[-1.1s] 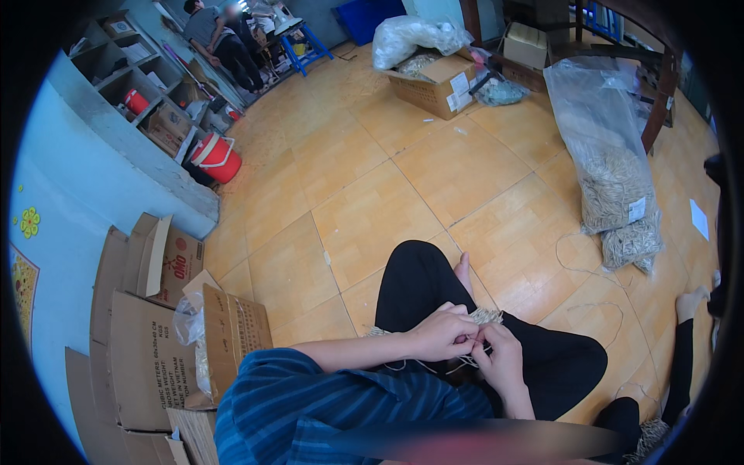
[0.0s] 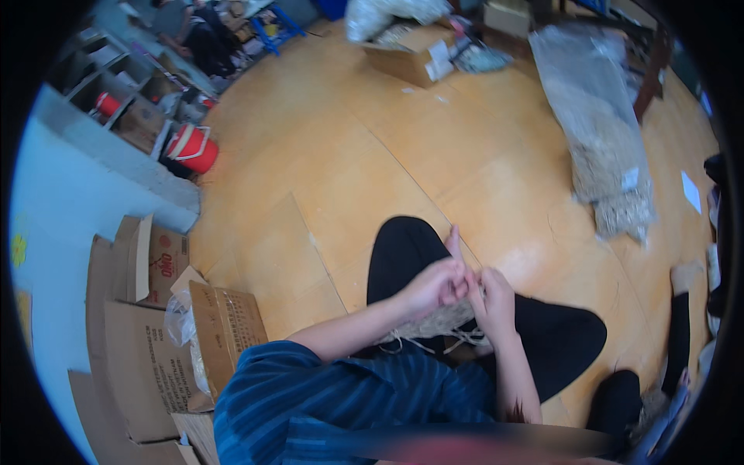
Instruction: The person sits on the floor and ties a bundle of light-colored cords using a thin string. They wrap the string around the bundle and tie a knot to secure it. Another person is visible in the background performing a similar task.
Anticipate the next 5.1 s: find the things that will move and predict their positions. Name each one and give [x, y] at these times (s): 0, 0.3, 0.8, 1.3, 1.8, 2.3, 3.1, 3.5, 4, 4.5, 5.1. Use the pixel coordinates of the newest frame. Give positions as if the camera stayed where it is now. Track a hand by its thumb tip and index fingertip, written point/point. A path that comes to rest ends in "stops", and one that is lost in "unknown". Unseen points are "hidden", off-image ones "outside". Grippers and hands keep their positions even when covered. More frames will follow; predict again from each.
thin beige cord strand: [456, 291] [440, 274] [433, 267] [436, 280] [433, 278] [461, 276] [463, 280] [458, 273] [460, 292] [414, 260] [424, 259]
left hand: [460, 273]/[461, 281] [445, 251]/[446, 260] [445, 244]/[441, 254] [452, 254]/[453, 262] [449, 258]/[447, 263] [462, 275]/[468, 278] [455, 283]/[454, 296] [451, 278]/[447, 289] [458, 299]/[450, 307] [412, 245]/[421, 260] [425, 256]/[439, 261]
right hand: [470, 283]/[477, 285] [464, 263]/[468, 264] [457, 258]/[460, 262] [461, 265]/[466, 270] [459, 268]/[465, 274] [465, 278]/[453, 267] [483, 255]/[475, 257] [490, 252]/[482, 253] [500, 270]/[493, 270] [525, 267]/[519, 265] [486, 274]/[487, 274]

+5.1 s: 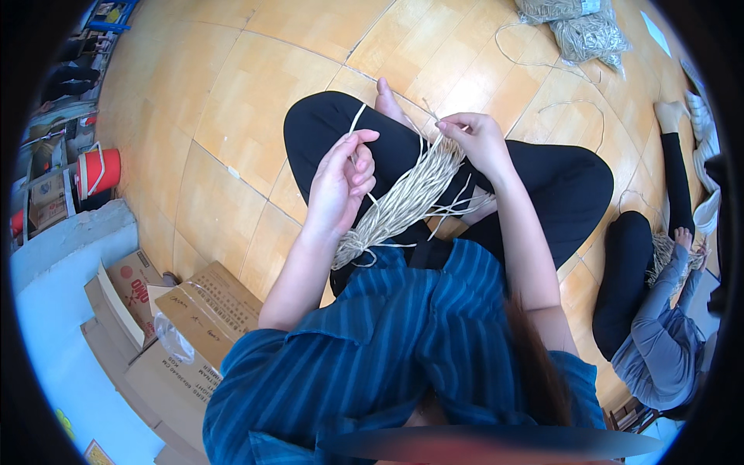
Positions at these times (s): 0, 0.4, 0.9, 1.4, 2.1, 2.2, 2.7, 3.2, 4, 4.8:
thin beige cord strand: [351, 142] [357, 137] [379, 136] [380, 133] [390, 140] [396, 140] [370, 132] [382, 152] [374, 139] [404, 174]
thin beige cord strand: [438, 121] [450, 114] [404, 116] [403, 117] [408, 127] [410, 132] [393, 128] [408, 137] [395, 145] [418, 182]
left hand: [350, 138]/[372, 136] [361, 135]/[384, 132] [391, 127]/[405, 127] [392, 128]/[407, 129] [405, 129]/[413, 135] [401, 144]/[403, 158] [376, 138]/[385, 147] [391, 161]/[398, 174] [386, 138]/[385, 157] [421, 184]/[416, 194]
right hand: [442, 128]/[444, 127] [449, 115]/[449, 121] [406, 124]/[399, 118] [410, 119]/[404, 117] [412, 123]/[401, 121] [421, 116]/[406, 117] [421, 108]/[405, 108] [442, 136]/[427, 134] [450, 141]/[447, 132] [425, 199]/[431, 203]

